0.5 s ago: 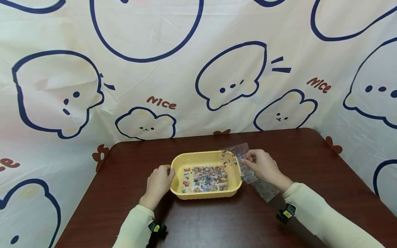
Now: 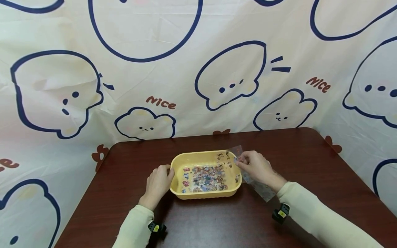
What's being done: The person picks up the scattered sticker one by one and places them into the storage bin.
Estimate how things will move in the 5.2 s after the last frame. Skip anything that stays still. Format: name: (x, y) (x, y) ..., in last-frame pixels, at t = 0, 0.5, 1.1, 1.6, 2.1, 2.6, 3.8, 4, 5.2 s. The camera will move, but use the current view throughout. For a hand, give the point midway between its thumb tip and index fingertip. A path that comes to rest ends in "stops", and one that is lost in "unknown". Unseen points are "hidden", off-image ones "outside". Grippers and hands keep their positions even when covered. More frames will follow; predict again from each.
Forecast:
clear sticker sheet: (228, 167) (220, 170) (213, 173) (211, 174) (210, 175) stops
right hand: (234, 164) (226, 168) (218, 170) (213, 165) (215, 162) (221, 162) (233, 160) (235, 159) (252, 158)

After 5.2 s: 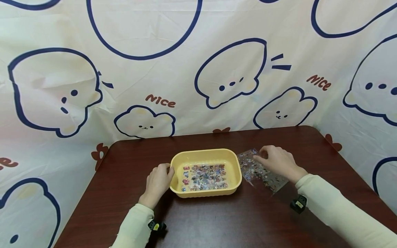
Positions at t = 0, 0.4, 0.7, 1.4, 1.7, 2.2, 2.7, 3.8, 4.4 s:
right hand: (252, 156) (260, 165) (262, 170) (259, 169) (261, 170) (260, 166) (257, 166) (261, 160) (264, 159)

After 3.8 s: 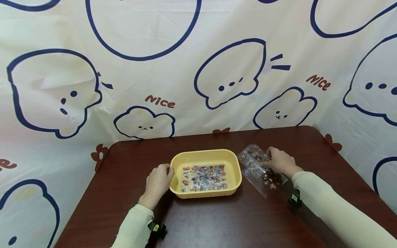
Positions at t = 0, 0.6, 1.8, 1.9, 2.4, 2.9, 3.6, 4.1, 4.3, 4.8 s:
clear sticker sheet: (256, 161) (257, 162) (258, 160) (258, 159) (259, 154) (258, 154) (257, 151) (256, 150) (255, 150) (250, 154)
right hand: (261, 160) (264, 159) (267, 158) (267, 158) (267, 155) (267, 154) (268, 152) (267, 149) (266, 149) (261, 152)

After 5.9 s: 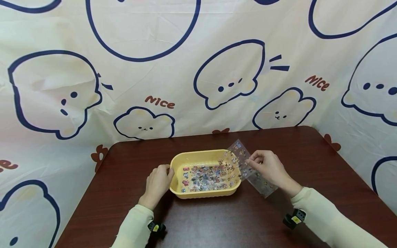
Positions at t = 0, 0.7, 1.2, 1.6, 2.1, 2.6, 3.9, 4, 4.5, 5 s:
clear sticker sheet: (235, 163) (228, 166) (221, 168) (217, 168) (210, 168) (205, 173) (201, 178) stops
right hand: (245, 162) (238, 167) (231, 168) (226, 166) (217, 168) (210, 171) (219, 169) (220, 168) (225, 167) (235, 166)

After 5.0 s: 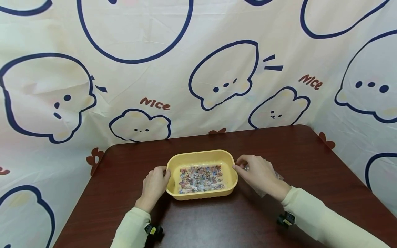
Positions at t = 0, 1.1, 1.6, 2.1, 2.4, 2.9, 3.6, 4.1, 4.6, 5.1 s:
right hand: (231, 166) (249, 165) (255, 166) (260, 168) (262, 171) (266, 176) (267, 177) (265, 177) (266, 175) (265, 172)

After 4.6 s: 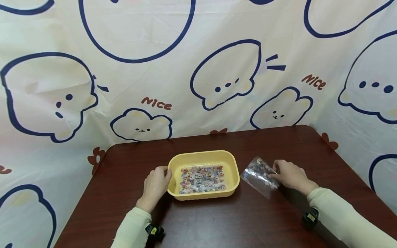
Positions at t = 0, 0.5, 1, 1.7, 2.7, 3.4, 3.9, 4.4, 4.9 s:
clear sticker sheet: (262, 177) (262, 178) (260, 177) (259, 172) (259, 170) (259, 166) (259, 164) stops
right hand: (268, 176) (267, 173) (266, 171) (267, 167) (267, 164) (268, 161) (268, 158) stops

